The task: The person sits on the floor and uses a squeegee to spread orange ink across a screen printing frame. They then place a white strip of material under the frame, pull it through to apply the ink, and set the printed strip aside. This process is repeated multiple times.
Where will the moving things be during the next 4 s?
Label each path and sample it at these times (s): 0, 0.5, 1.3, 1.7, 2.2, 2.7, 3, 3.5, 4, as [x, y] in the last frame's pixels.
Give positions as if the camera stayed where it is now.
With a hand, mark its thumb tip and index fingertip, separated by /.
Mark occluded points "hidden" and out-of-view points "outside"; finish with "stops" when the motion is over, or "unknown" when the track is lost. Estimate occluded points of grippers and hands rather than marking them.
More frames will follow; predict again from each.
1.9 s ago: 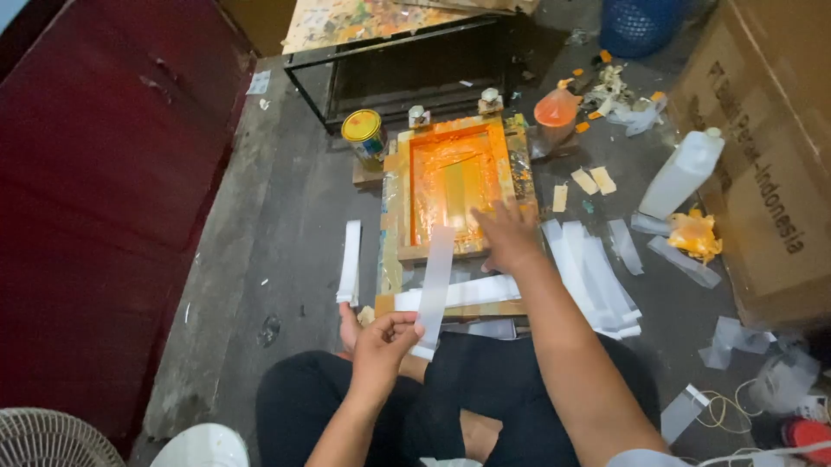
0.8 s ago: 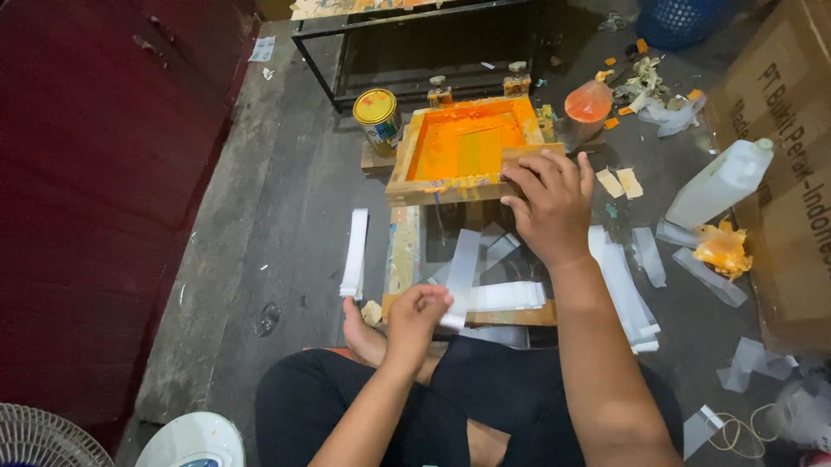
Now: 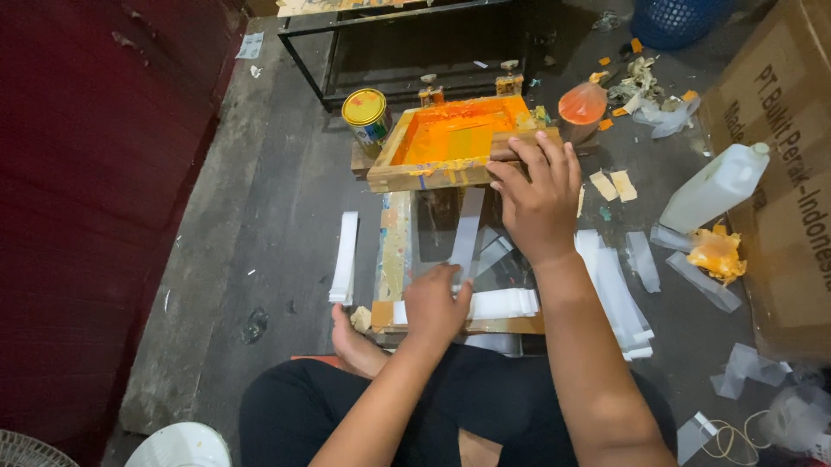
wooden screen printing frame with orange ink: [451, 140] [451, 140] [452, 140] [453, 140] [453, 142] [463, 159] [463, 179] stops
wooden squeegee: [521, 145] [521, 146] [521, 147] [521, 148] [521, 148] [525, 182] [521, 218] [520, 239] [507, 195]
translucent white strip: [466, 233] [461, 227] [464, 223] [466, 222] [468, 221] [458, 254] [458, 254] hidden hidden
left hand: [468, 283]/[461, 268] [492, 282]/[473, 264] [495, 277]/[475, 255] [494, 276]/[475, 252] [487, 275]/[473, 251] [376, 275]/[367, 255] [384, 271]/[358, 238] [392, 273]/[374, 245] [386, 256]/[368, 237]
right hand: [496, 181]/[492, 170] [496, 182]/[491, 171] [495, 183]/[490, 173] [495, 184]/[491, 173] [497, 184]/[491, 174] [502, 224]/[502, 187] [499, 253]/[490, 207] [496, 268]/[489, 226] [497, 206]/[493, 202]

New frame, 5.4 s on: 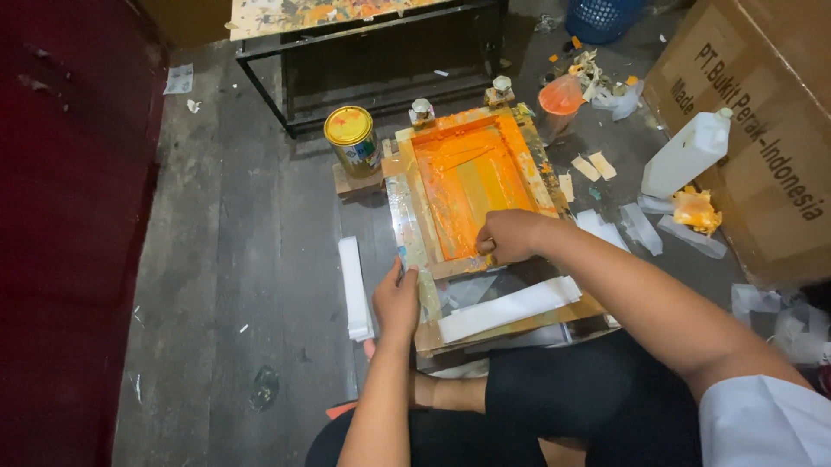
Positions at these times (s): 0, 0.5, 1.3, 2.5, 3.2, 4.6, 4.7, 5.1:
wooden squeegee: [504, 244] [468, 169] [482, 224] [490, 231] [472, 178] [471, 191] [471, 195] [487, 231]
right hand: [499, 258]/[496, 257] [471, 174]/[457, 171] [488, 239]/[475, 230] [496, 243]/[482, 234] [471, 187]/[456, 174] [466, 202]/[454, 189] [471, 209]/[451, 186] [497, 253]/[470, 225]

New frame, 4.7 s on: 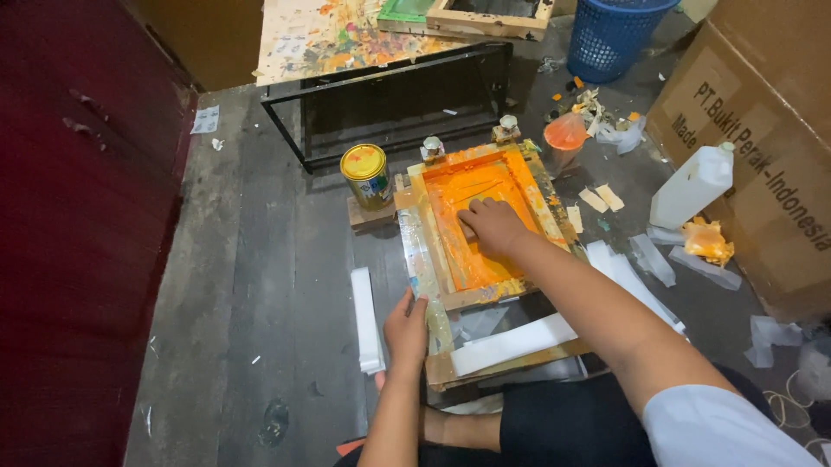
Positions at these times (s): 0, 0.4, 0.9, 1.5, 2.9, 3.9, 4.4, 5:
wooden squeegee: [482, 227] [499, 261] [485, 217] [513, 277] [515, 259] [569, 250] [577, 251] [572, 256]
right hand: [482, 241]/[462, 218] [509, 283]/[481, 256] [487, 223]/[469, 220] [512, 289]/[506, 288] [510, 268]/[495, 262] [568, 265]/[534, 240] [555, 279]/[546, 250] [555, 290]/[544, 253]

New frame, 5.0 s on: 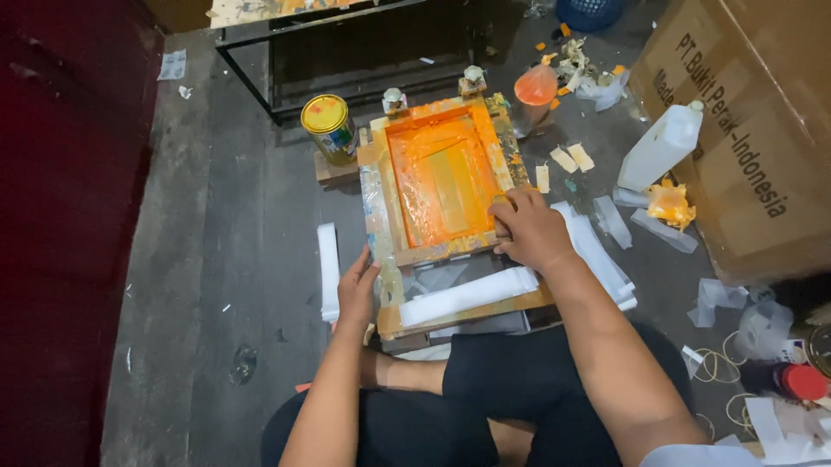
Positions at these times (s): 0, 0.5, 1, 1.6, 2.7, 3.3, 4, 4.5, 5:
wooden screen printing frame with orange ink: [441, 179] [442, 164] [441, 143] [444, 145] [445, 178] stops
wooden squeegee: [515, 215] [521, 188] [530, 147] [531, 151] [513, 209] stops
translucent white strip: hidden [458, 247] [452, 217] [452, 225] [428, 249] [417, 238] [445, 245] [451, 249] [465, 253]
left hand: [381, 261]/[369, 247] [393, 271]/[379, 251] [470, 263]/[463, 238] [447, 269]/[452, 256] [391, 294]/[386, 291] [401, 277]/[395, 276] [430, 292]/[429, 293] [432, 298]/[430, 292] [438, 299]/[436, 298]
right hand: [500, 249]/[492, 212] [500, 226]/[493, 193] [498, 182]/[507, 149] [500, 183]/[508, 149] [500, 245]/[485, 214] [438, 259]/[440, 241] [461, 218]/[457, 222] [477, 201]/[472, 202] [482, 191]/[469, 192]

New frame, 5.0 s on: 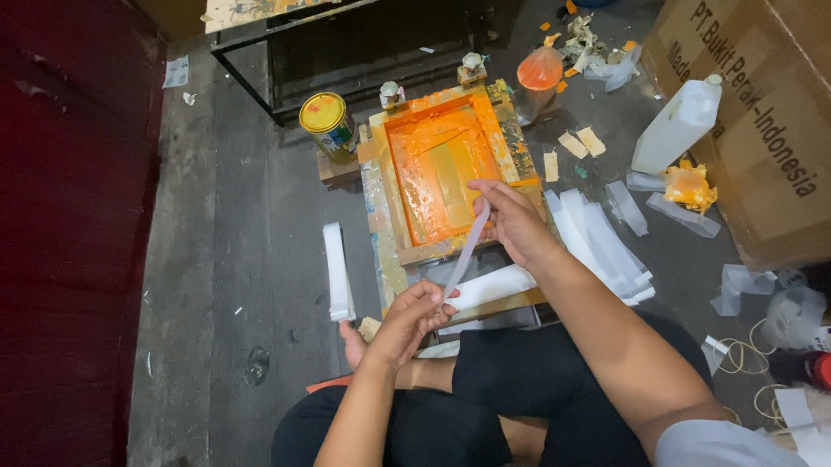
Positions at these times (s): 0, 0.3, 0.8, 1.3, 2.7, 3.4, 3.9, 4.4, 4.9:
translucent white strip: [467, 249] [467, 248] [457, 234] [453, 235] [323, 264] [330, 271] [328, 272] [325, 273] [321, 273]
left hand: [443, 297]/[441, 296] [446, 300]/[435, 287] [435, 288]/[427, 276] [435, 291]/[427, 276] [320, 305]/[320, 290] [325, 308]/[330, 295] [323, 308]/[326, 295] [327, 306]/[320, 300] [338, 304]/[321, 299]
right hand: [483, 183]/[470, 184] [488, 185]/[468, 181] [450, 248]/[441, 229] [454, 246]/[447, 232] [319, 214]/[313, 209] [330, 225]/[329, 227] [332, 232]/[336, 223] [321, 236]/[329, 223] [298, 248]/[320, 226]

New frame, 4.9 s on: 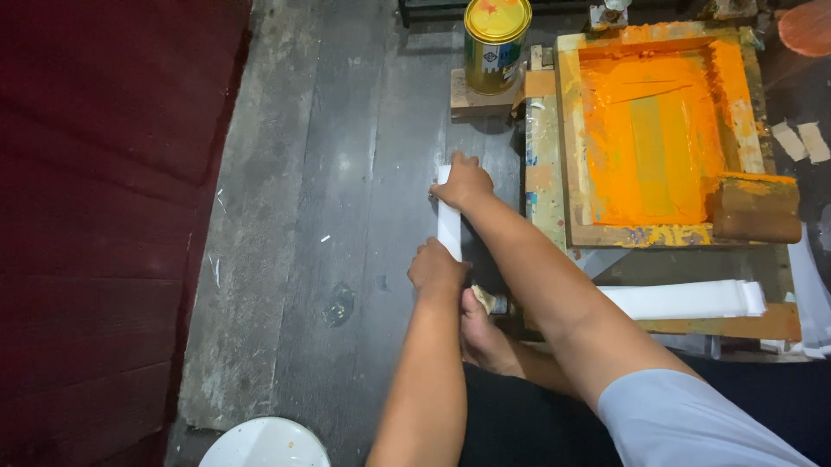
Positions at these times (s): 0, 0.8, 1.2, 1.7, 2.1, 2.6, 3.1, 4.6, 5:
stack of white strips: [670, 301] [670, 301] [670, 301] [663, 313] [649, 311] [653, 321] [663, 328] [679, 333] [681, 338]
left hand: [461, 264]/[438, 252] [489, 246]/[441, 221] [594, 299]/[573, 259] [615, 345]/[608, 303] [602, 341]/[596, 304] [607, 346]/[603, 305] [611, 349]/[605, 312] [616, 343]/[610, 305] [608, 328]/[605, 289]
right hand: [430, 185]/[457, 165] [474, 197]/[486, 150] [662, 260]/[689, 206] [744, 327]/[737, 302] [725, 342]/[714, 295] [727, 350]/[716, 309] [741, 354]/[726, 313] [748, 349]/[738, 312] [756, 341]/[749, 301]

